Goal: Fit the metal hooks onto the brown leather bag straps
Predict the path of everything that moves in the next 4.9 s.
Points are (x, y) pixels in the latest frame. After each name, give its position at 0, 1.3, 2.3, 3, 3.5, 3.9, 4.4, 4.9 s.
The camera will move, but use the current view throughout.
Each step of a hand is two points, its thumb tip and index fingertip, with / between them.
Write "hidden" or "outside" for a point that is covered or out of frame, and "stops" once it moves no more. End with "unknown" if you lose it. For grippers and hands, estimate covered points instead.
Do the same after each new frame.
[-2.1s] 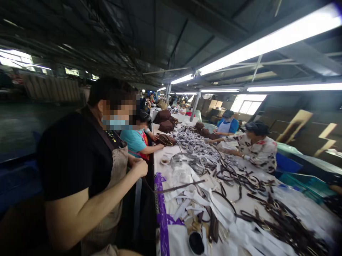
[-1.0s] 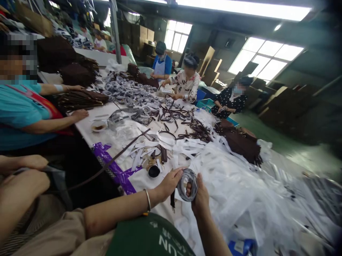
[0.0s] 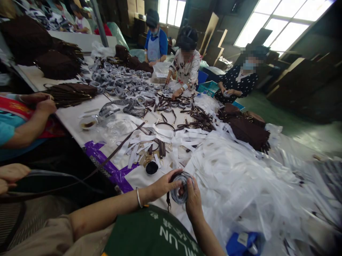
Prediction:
coiled brown strap in plastic sleeve: (181, 187) (126, 191) (149, 167) (168, 196) (179, 202) (182, 209) (187, 212) (191, 213)
small cardboard strip: hidden (145, 153) (154, 180) (170, 195) (178, 193) (182, 197) (188, 206) (189, 209)
left hand: (181, 182)/(183, 171) (122, 181)/(124, 179) (147, 168)/(150, 160) (166, 199)/(171, 181) (179, 206)/(181, 199) (185, 208)/(182, 205) (183, 217)/(187, 217) (187, 216)/(190, 216)
right hand: (189, 180)/(185, 175) (145, 155)/(146, 153) (156, 183)/(155, 185) (168, 200)/(168, 193) (182, 206)/(179, 208) (185, 206)/(182, 209) (187, 213)/(184, 212) (191, 215)/(189, 223)

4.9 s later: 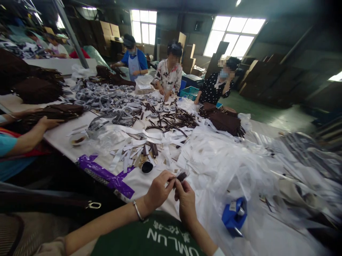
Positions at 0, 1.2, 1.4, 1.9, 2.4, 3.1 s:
coiled brown strap in plastic sleeve: (178, 180) (187, 194) (189, 195) (191, 194) (185, 183) (172, 187)
small cardboard strip: (176, 178) (188, 190) (192, 191) (193, 190) (187, 182) (175, 183)
left hand: (174, 180)/(177, 181) (191, 194)/(187, 199) (193, 193)/(190, 197) (194, 191)/(190, 194) (189, 186)/(185, 188) (175, 186)/(174, 189)
right hand: (178, 181)/(178, 189) (192, 193)/(186, 202) (215, 202)/(207, 205) (250, 227)/(243, 227) unknown

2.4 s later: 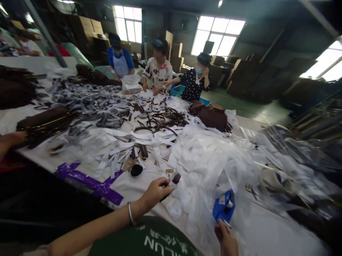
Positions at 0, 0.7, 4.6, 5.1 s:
coiled brown strap in plastic sleeve: (171, 185) (157, 191) hidden hidden
small cardboard strip: (173, 184) (160, 187) hidden hidden
left hand: (174, 188)/(171, 190) (159, 191)/(159, 193) (145, 165)/(145, 164) (168, 155)/(168, 156)

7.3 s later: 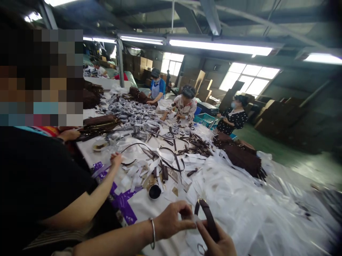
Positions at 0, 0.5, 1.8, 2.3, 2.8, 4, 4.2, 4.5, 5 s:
long brown leather strap with metal hooks: (183, 181) (183, 181) (217, 188) (219, 191) (206, 206) (203, 221) (202, 222) stops
white wrapping strip: (194, 218) (196, 214) (206, 220) (203, 226) (199, 217) hidden hidden hidden hidden
left hand: (197, 228)/(191, 221) (196, 216)/(194, 216) (200, 220)/(206, 218) (202, 221)/(207, 221) (199, 214)/(202, 215) (198, 230)/(201, 221) (198, 228)/(202, 224) (199, 224)/(201, 231) (196, 223)/(199, 227)
right hand: (199, 225)/(199, 229) (204, 212)/(204, 216) (268, 192)/(253, 180) (263, 204)/(252, 197) (219, 212)/(212, 203) (216, 226)/(207, 209) (209, 226)/(200, 210) (206, 224)/(198, 209) (209, 223)/(199, 210)

